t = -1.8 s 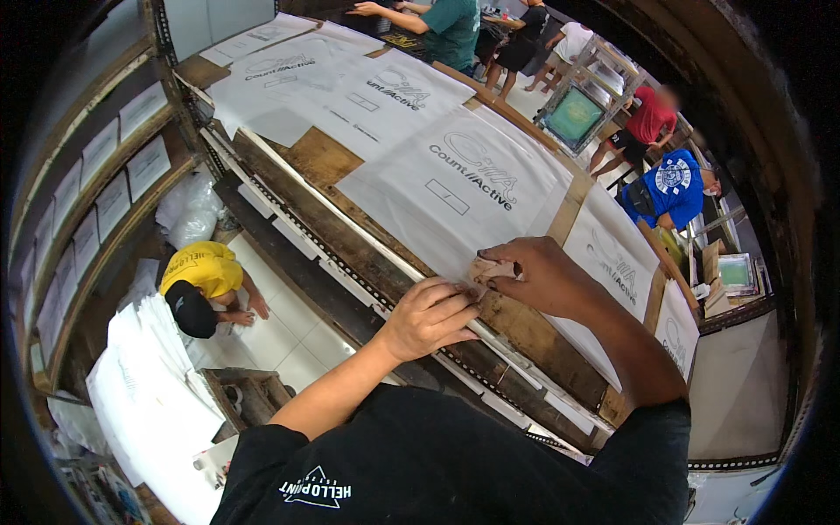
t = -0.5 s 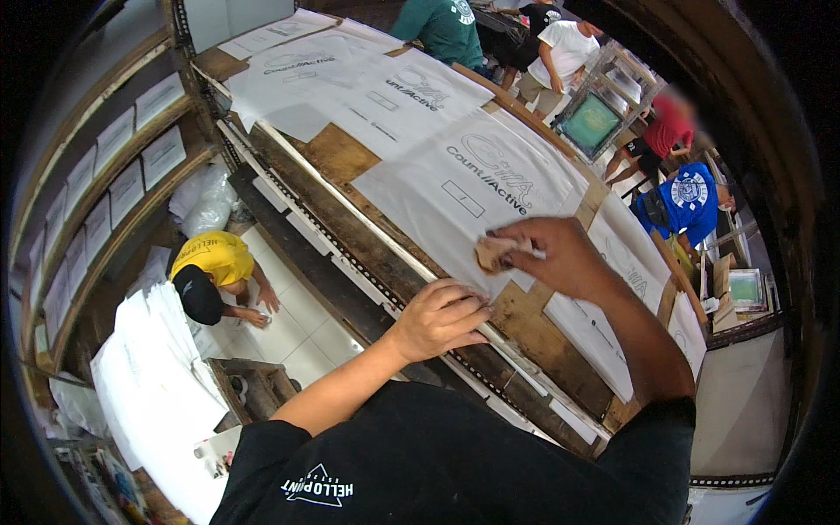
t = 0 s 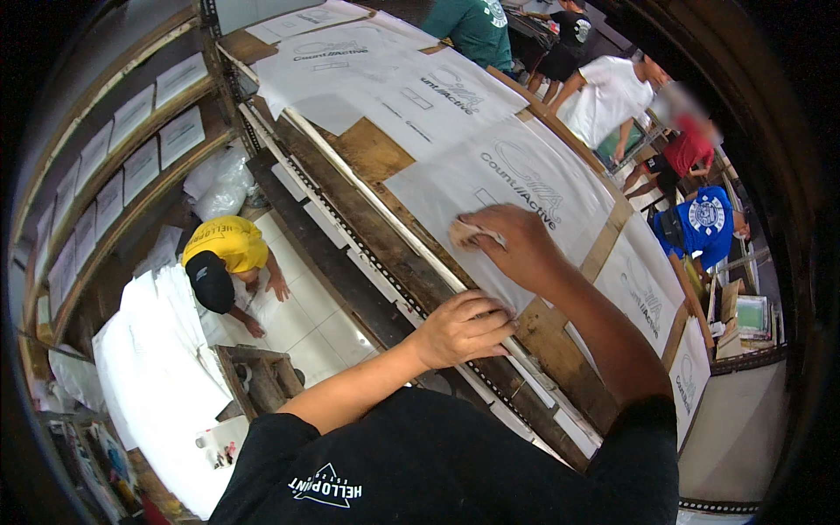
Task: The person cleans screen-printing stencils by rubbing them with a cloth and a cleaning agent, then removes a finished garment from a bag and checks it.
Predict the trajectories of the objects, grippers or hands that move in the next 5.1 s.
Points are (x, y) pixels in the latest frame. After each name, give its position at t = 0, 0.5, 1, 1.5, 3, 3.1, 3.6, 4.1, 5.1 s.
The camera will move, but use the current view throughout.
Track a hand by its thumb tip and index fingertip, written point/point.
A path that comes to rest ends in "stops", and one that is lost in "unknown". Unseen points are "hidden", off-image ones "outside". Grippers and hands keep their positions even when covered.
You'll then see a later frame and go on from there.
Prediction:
ink-stained beige rag: (467, 235) (399, 133) (527, 287) (394, 170) (446, 213) (427, 192) (441, 130) (523, 290) (420, 168)
left hand: (501, 354)/(510, 330) (501, 354)/(514, 330) (501, 353)/(510, 328) (502, 354)/(512, 332) (504, 371)/(509, 335) (505, 371)/(509, 336) (504, 368)/(509, 330) (504, 373)/(503, 329) (499, 375)/(504, 331)
right hand: (481, 240)/(465, 219) (416, 141)/(405, 119) (538, 292)/(530, 267) (404, 175)/(390, 156) (462, 220)/(463, 203) (442, 197)/(441, 181) (457, 136)/(457, 117) (541, 300)/(536, 280) (442, 172)/(437, 153)

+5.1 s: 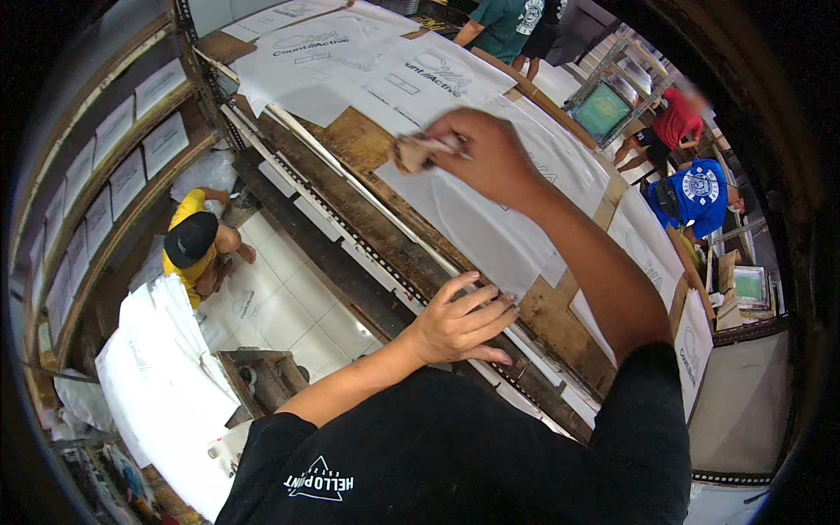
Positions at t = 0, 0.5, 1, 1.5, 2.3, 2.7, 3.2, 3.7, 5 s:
ink-stained beige rag: (415, 154) (524, 255) (551, 239) (541, 239) (499, 256) (391, 149) (506, 225) (466, 231) (506, 284)
left hand: (507, 359)/(509, 315) (507, 360)/(510, 315) (510, 363)/(510, 315) (511, 362)/(512, 314) (511, 361)/(512, 316) (510, 364)/(512, 319) (508, 362)/(513, 316) (506, 368)/(508, 319) (471, 336)/(455, 268)
right hand: (437, 157)/(432, 138) (542, 279)/(537, 262) (556, 259)/(565, 233) (550, 262)/(549, 241) (517, 271)/(504, 247) (408, 157)/(397, 140) (522, 238)/(514, 216) (481, 247)/(469, 225) (526, 296)/(512, 276)

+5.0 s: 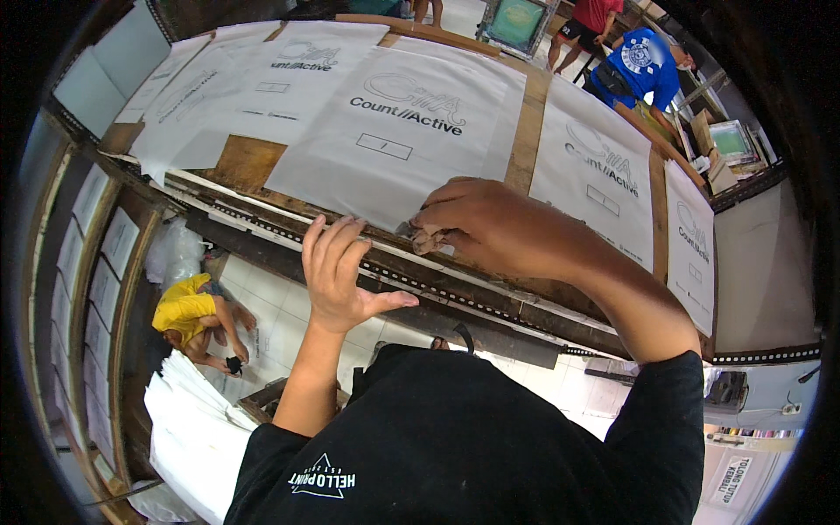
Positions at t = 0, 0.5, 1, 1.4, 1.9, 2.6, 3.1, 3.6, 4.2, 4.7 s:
ink-stained beige rag: (425, 236) (441, 226) (458, 247) (449, 244) (418, 220) (483, 232) (595, 317) (591, 329) (533, 323) (479, 318)
white Count//Active printed bag: (394, 134) (394, 134) (394, 134) (394, 134) (394, 134) (394, 134) (394, 134) (389, 138) (245, 78) (191, 109)
right hand: (453, 240)/(428, 226) (466, 232)/(445, 221) (479, 246)/(459, 238) (468, 238)/(450, 232) (436, 219)/(423, 215) (507, 231)/(491, 221) (606, 345)/(608, 308) (597, 357)/(607, 323) (541, 350)/(555, 317) (483, 346)/(485, 320)

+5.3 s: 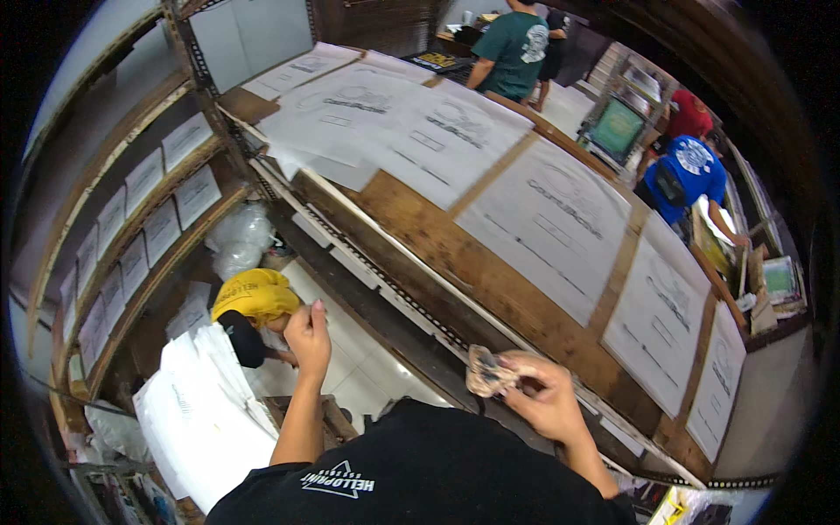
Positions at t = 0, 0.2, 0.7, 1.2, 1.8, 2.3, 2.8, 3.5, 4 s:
ink-stained beige rag: (488, 373) (519, 388) (591, 452) (532, 459) (418, 427) (385, 450) (410, 443) (432, 457) (444, 449)
white plastic solvent bottle: hidden hidden hidden (284, 489) (284, 489) (281, 483) (313, 488) (394, 503) (405, 500)
left hand: (317, 301)/(318, 307) (407, 311)/(400, 309) (549, 343)/(554, 289) (472, 446)/(456, 430) (300, 491)/(274, 509) (302, 487)/(271, 493) (328, 496)/(291, 490) (405, 513)/(364, 491) (413, 509)/(377, 484)
right hand: (504, 397)/(501, 365) (530, 412)/(528, 380) (592, 471)/(602, 445) (548, 467)/(543, 447) (439, 433)/(420, 413) (411, 457)/(382, 434) (424, 450)/(407, 436) (439, 461)/(426, 451) (454, 450)/(440, 443)

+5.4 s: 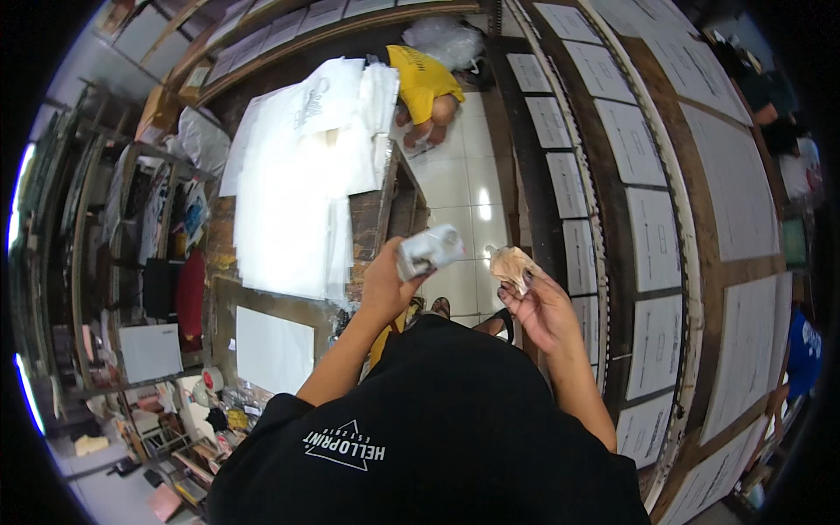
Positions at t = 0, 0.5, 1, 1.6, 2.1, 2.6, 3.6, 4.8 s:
ink-stained beige rag: (512, 268) (547, 281) (738, 364) (737, 241) (713, 166) (732, 186) (695, 114) (720, 209)
white Count//Active printed bag: (730, 181) (730, 181) (730, 181) (730, 181) (730, 181) (730, 181) (730, 181) (723, 206)
white plastic solvent bottle: (429, 251) (344, 214) (351, 213) stops
left hand: (423, 273)/(402, 241) (348, 218)/(320, 218) (501, 250)/(476, 196) (684, 323)/(711, 257) (690, 327)/(713, 263) (691, 323)/(711, 262) (686, 325)/(707, 270) (672, 340)/(708, 296)
right hand: (528, 275)/(511, 258) (564, 291)/(552, 272) (744, 394)/(748, 366) (742, 256)/(745, 240) (718, 181)/(719, 165) (733, 195)/(733, 184) (699, 125)/(698, 112) (724, 227)/(726, 211)

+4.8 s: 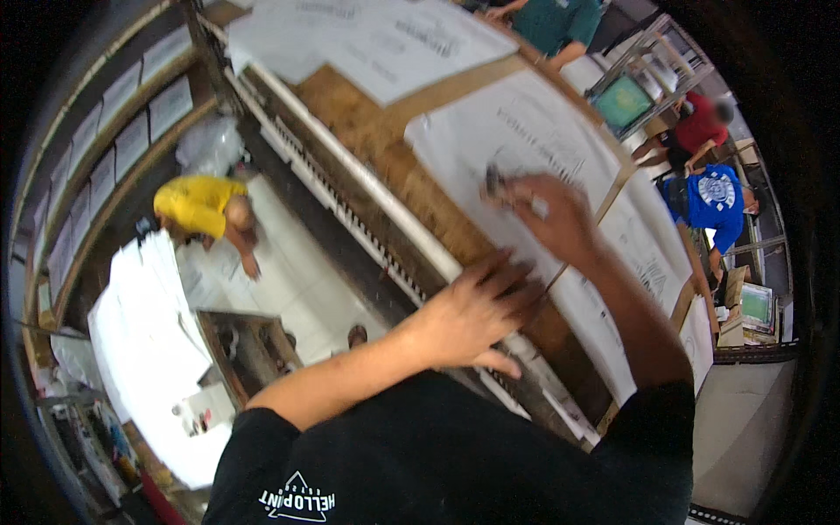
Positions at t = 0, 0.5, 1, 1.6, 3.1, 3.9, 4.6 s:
ink-stained beige rag: (503, 190) (416, 98) (565, 180) (606, 239) (496, 148) (559, 238) (574, 231)
left hand: (515, 374)/(535, 301) (508, 376)/(536, 304) (375, 125)/(366, 126) (389, 115)/(371, 105) (522, 366)/(531, 287) stops
right hand: (519, 205)/(511, 187) (418, 104)/(417, 94) (574, 205)/(565, 182) (617, 265)/(615, 235) (516, 147)/(496, 141) (572, 235)/(564, 222) (596, 237)/(587, 205)

